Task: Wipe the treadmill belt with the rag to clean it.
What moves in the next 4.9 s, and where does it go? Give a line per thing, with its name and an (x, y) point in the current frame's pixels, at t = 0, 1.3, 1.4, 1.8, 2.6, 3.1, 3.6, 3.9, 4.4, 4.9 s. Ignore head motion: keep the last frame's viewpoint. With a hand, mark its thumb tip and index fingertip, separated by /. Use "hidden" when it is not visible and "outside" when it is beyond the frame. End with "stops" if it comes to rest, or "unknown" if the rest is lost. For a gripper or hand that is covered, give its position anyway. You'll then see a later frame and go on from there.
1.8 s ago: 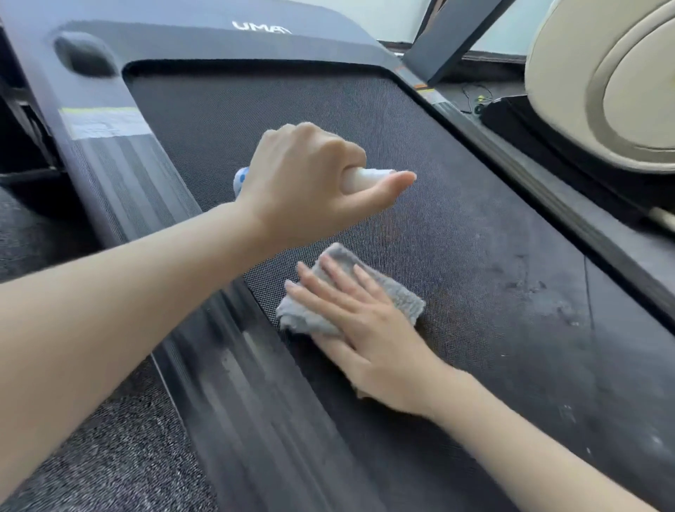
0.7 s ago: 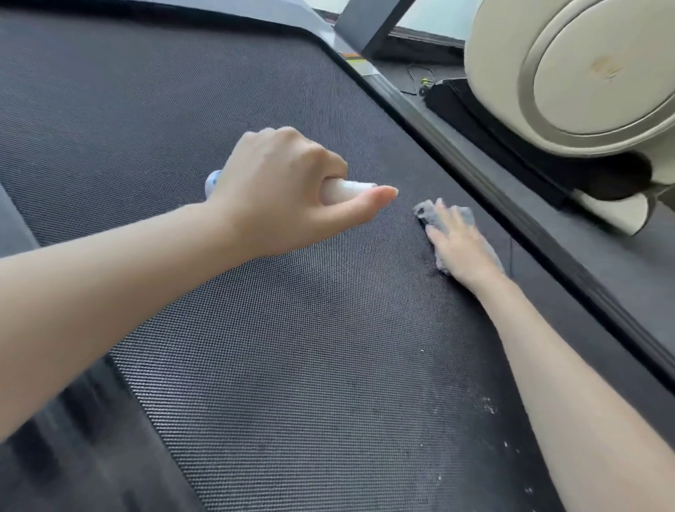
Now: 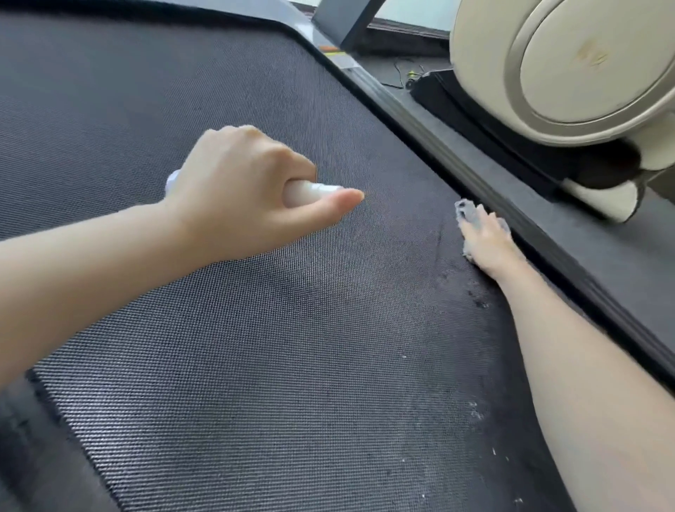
gray cleaning rag: (481, 229) (366, 230) (276, 268) (416, 247) (185, 299) (325, 201) (282, 206) (186, 320) (244, 441) outside
white and blue spray bottle: (294, 192) (234, 147) (220, 144) (212, 144) (153, 130) (121, 103) (45, 80) (70, 123) (77, 309) outside
left hand: (352, 184)/(267, 200) (308, 130)/(202, 162) (296, 126)/(188, 155) (287, 129)/(182, 157) (241, 115)/(123, 152) (214, 86)/(77, 118) (154, 57)/outside (182, 99)/(10, 134) (223, 276)/(21, 323) outside
right hand: (463, 223)/(478, 208) (326, 222)/(317, 193) (228, 296)/(207, 243) (374, 234)/(380, 199) (127, 357)/(89, 286) (287, 196)/(284, 161) (215, 186)/(222, 145) (123, 353)/(102, 277) (188, 480)/(152, 398) outside

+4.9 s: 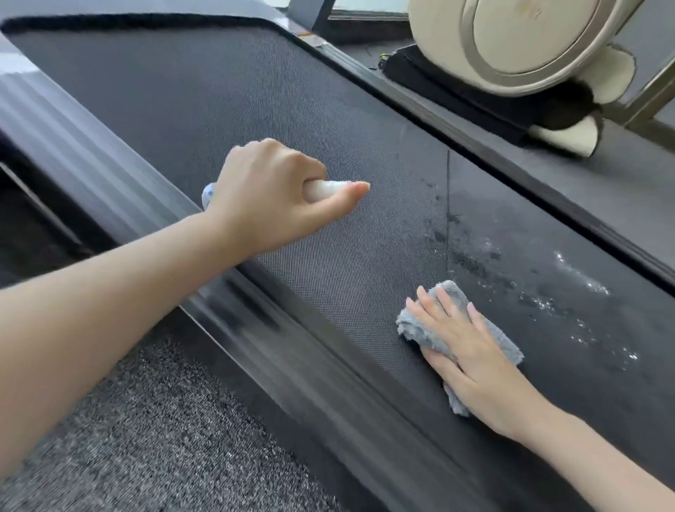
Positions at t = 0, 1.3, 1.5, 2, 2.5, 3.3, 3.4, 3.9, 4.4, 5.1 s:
gray cleaning rag: (457, 336) (466, 319) (470, 311) (465, 303) (466, 304) (377, 231) (420, 218) (339, 252) (432, 179) (385, 202)
white and blue spray bottle: (312, 190) (414, 172) (433, 156) (460, 140) (473, 139) (324, 125) (324, 123) (375, 116) (379, 121) (375, 106)
left hand: (358, 178)/(284, 197) (445, 168)/(391, 182) (458, 149)/(412, 167) (482, 130)/(443, 146) (502, 129)/(455, 150) (366, 109)/(298, 138) (366, 110)/(296, 138) (416, 101)/(348, 130) (412, 109)/(358, 135) (413, 92)/(353, 122)
right hand: (420, 345)/(403, 302) (429, 327)/(414, 283) (432, 319)/(418, 275) (429, 306)/(418, 269) (430, 309)/(417, 269) (339, 240)/(337, 204) (386, 214)/(390, 188) (311, 281)/(290, 237) (398, 171)/(403, 154) (356, 198)/(343, 178)

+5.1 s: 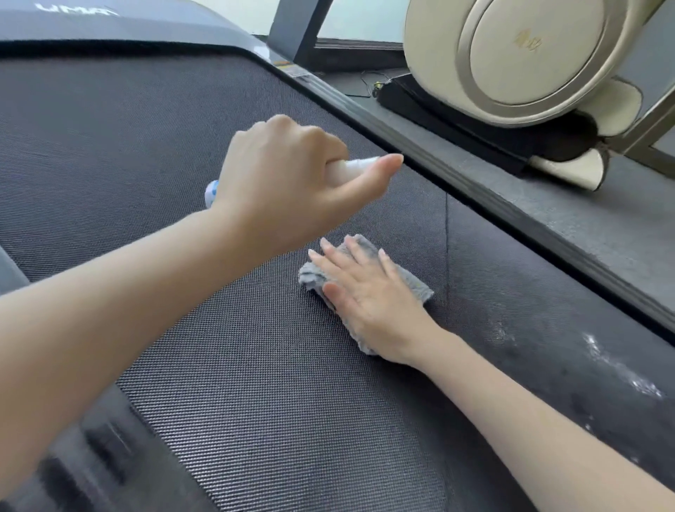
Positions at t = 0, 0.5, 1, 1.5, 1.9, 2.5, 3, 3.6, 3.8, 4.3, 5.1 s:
gray cleaning rag: (363, 284) (483, 242) (366, 277) (480, 231) (441, 249) (437, 271) (295, 441) (355, 417) (385, 492) (355, 349) (302, 419)
white and blue spray bottle: (336, 173) (362, 179) (374, 180) (391, 201) (386, 217) (280, 239) (247, 234) (324, 277) (344, 293) (379, 291) (307, 336)
left hand: (392, 156)/(306, 193) (410, 166)/(331, 195) (427, 167)/(341, 198) (437, 191)/(360, 214) (433, 207)/(354, 228) (349, 218)/(242, 253) (349, 207)/(204, 250) (439, 246)/(262, 293) (452, 264)/(288, 311) (507, 248)/(298, 305) (445, 290)/(234, 353)
right hand: (321, 283)/(309, 247) (446, 225)/(452, 211) (325, 290)/(312, 245) (450, 219)/(461, 201) (393, 238)/(392, 212) (395, 261)/(397, 233) (233, 497)/(196, 423) (292, 446)/(275, 374) outside/(303, 442) (300, 357)/(294, 304) (242, 455)/(223, 384)

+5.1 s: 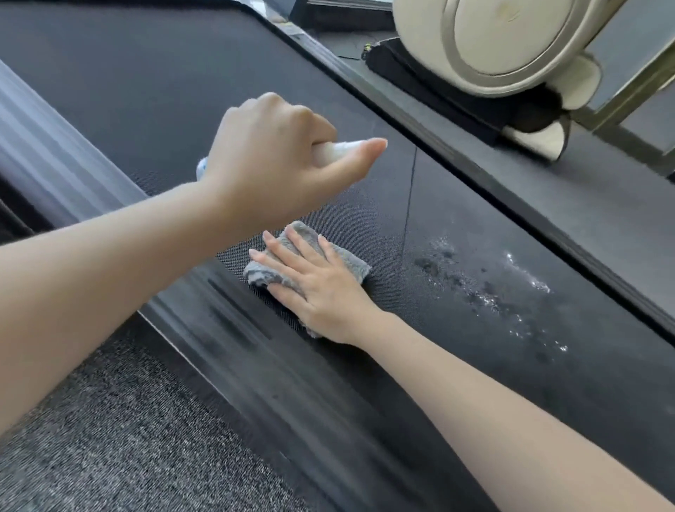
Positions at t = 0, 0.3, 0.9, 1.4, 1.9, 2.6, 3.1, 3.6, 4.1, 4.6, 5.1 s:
gray cleaning rag: (306, 268) (373, 334) (440, 311) (516, 317) (494, 318) (503, 314) (456, 308) (474, 213) (445, 237) (459, 233) (457, 254)
white and blue spray bottle: (323, 154) (367, 178) (415, 221) (441, 228) (423, 219) (482, 186) (492, 177) (449, 170) (454, 167) (452, 178) (463, 167)
left hand: (377, 134)/(292, 162) (424, 162)/(335, 192) (458, 207)/(389, 230) (476, 218)/(417, 237) (449, 211)/(398, 231) (507, 179)/(464, 194) (518, 169)/(471, 188) (476, 165)/(427, 178) (484, 160)/(430, 176) (481, 172)/(431, 185) (493, 158)/(443, 173)
right hand: (270, 283)/(255, 246) (341, 357)/(320, 316) (409, 318)/(396, 282) (482, 306)/(473, 276) (465, 315)/(448, 281) (478, 312)/(454, 278) (433, 332)/(413, 297) (450, 205)/(450, 186) (420, 241)/(405, 216) (435, 231)/(427, 205) (432, 258)/(416, 232)

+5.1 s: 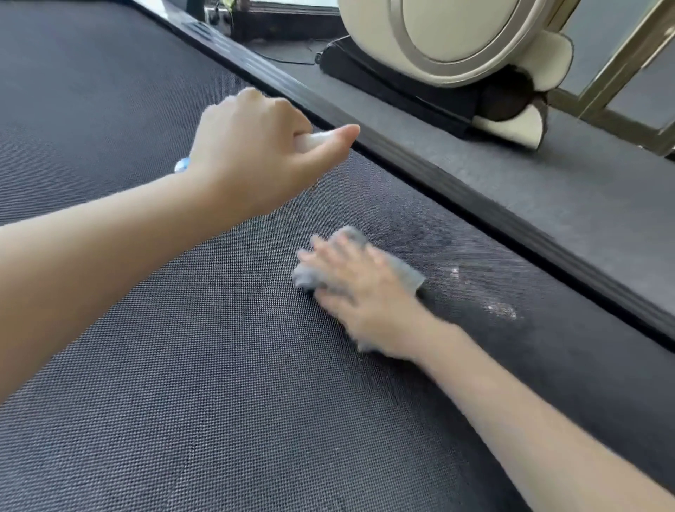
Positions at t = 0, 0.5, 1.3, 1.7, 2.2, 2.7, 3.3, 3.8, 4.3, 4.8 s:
gray cleaning rag: (356, 278) (415, 230) (164, 387) (366, 225) (135, 310) (379, 337) outside (543, 426) outside outside
white and blue spray bottle: (304, 143) (293, 155) (108, 91) outside outside outside (96, 322) (205, 359) outside (436, 457)
left hand: (350, 123)/(271, 155) (338, 140)/(262, 165) (177, 57)/(57, 106) (32, 54)/outside (66, 92)/outside outside unknown
right hand: (315, 288)/(297, 251) (377, 219)/(385, 193) (102, 452)/(54, 387) (327, 207)/(339, 184) (51, 349)/(32, 285) (322, 320)/(332, 277) outside (487, 387)/(490, 342) outside outside/(471, 480)

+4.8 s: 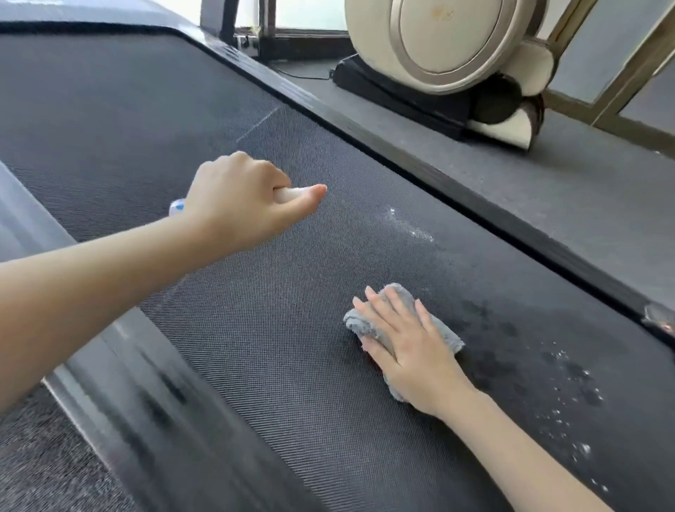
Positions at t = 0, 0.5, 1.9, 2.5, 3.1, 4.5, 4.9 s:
gray cleaning rag: (402, 334) (399, 328) (370, 316) (425, 214) (323, 269) (337, 263) (432, 216)
white and blue spray bottle: (283, 195) (279, 191) (373, 158) (289, 165) (324, 168) (281, 174) (298, 174)
left hand: (320, 188)/(254, 211) (306, 182)/(255, 204) (401, 145)/(352, 170) (322, 154)/(271, 175) (359, 157)/(305, 177) (317, 161)/(260, 183) (330, 163)/(279, 184)
right hand: (363, 336)/(354, 295) (364, 334)/(356, 297) (330, 332)/(324, 290) (399, 204)/(408, 190) (296, 290)/(279, 257) (306, 274)/(300, 240) (404, 206)/(411, 194)

